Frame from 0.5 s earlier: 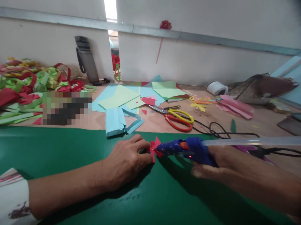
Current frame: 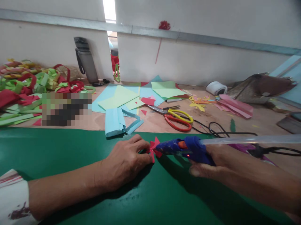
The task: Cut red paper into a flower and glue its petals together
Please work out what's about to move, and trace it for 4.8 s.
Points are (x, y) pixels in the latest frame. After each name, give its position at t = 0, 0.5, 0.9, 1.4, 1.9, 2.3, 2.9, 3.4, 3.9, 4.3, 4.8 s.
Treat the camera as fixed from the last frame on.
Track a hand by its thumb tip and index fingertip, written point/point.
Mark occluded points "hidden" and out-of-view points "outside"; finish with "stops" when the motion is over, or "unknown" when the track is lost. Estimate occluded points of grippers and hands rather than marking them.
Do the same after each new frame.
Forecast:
red paper flower: (154, 149) (156, 149) (156, 150) (155, 148) (153, 148) (158, 149) (158, 151) (155, 151) (160, 157) (161, 153) (158, 152)
blue hot glue gun: (188, 149) (187, 139) (186, 134) (192, 137) stops
left hand: (150, 159)/(152, 162) (150, 159)/(151, 163) (150, 159)/(152, 162) (153, 157)/(153, 160) (151, 157)/(152, 157) (152, 162)/(154, 161) (148, 156)/(153, 156) (149, 163)/(151, 161) (152, 164)/(148, 164) (151, 163)/(146, 166) (149, 163)/(148, 164)

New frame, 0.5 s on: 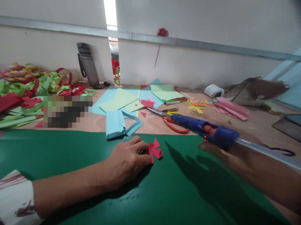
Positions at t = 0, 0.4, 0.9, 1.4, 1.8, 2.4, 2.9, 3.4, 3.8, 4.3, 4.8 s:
red paper flower: (155, 150) (155, 150) (154, 149) (153, 149) (157, 150) (157, 152) (154, 151) (159, 157) (160, 154) (157, 152) (154, 151)
left hand: (149, 159)/(151, 163) (149, 159)/(151, 163) (152, 158)/(152, 160) (150, 158)/(151, 157) (151, 162)/(153, 161) (147, 157)/(152, 157) (149, 163)/(150, 161) (151, 164)/(147, 164) (151, 163)/(145, 167) (149, 163)/(147, 164) (153, 170)/(149, 171)

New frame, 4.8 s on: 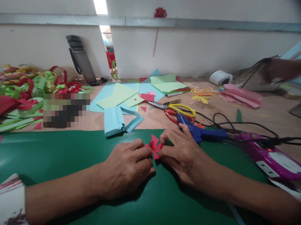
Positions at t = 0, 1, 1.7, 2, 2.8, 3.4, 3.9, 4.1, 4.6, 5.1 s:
left hand: (155, 168)/(151, 168) (148, 156)/(156, 143) (148, 156)/(154, 147) (149, 157)/(155, 148) (149, 157)/(153, 151) (149, 158)/(153, 151) (149, 157)/(152, 151) (149, 157)/(153, 151) (149, 159)/(155, 152) (148, 159)/(155, 154)
right hand: (162, 153)/(163, 161) (159, 152)/(161, 158) (160, 151)/(164, 159) (161, 150)/(163, 160) (160, 149)/(159, 159) (160, 149)/(159, 155) stops

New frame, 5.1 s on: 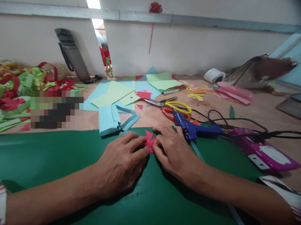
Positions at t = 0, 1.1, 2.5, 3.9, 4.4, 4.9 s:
right hand: (156, 145)/(156, 153) (155, 142)/(155, 150) (160, 141)/(155, 146) (154, 140)/(158, 147) (154, 141)/(161, 146) (157, 140)/(161, 145)

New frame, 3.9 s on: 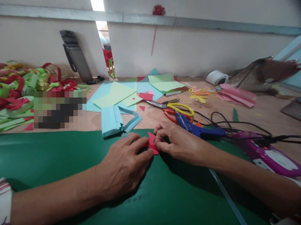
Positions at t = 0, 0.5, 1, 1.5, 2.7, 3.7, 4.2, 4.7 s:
right hand: (157, 142)/(161, 150) (157, 143)/(164, 149) (160, 142)/(164, 147) (160, 142)/(163, 148) (157, 143)/(160, 147) (152, 141)/(156, 152) (154, 142)/(151, 142) (154, 143)/(153, 151)

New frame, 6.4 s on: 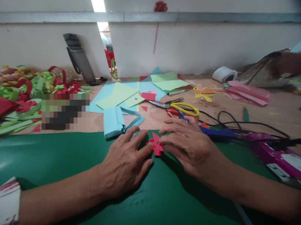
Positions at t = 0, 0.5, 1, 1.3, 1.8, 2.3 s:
right hand: (166, 143)/(159, 148) (173, 148)/(156, 149) (172, 147)/(155, 147) (173, 149)/(154, 149) (168, 158)/(156, 151) (211, 123)/(206, 119)

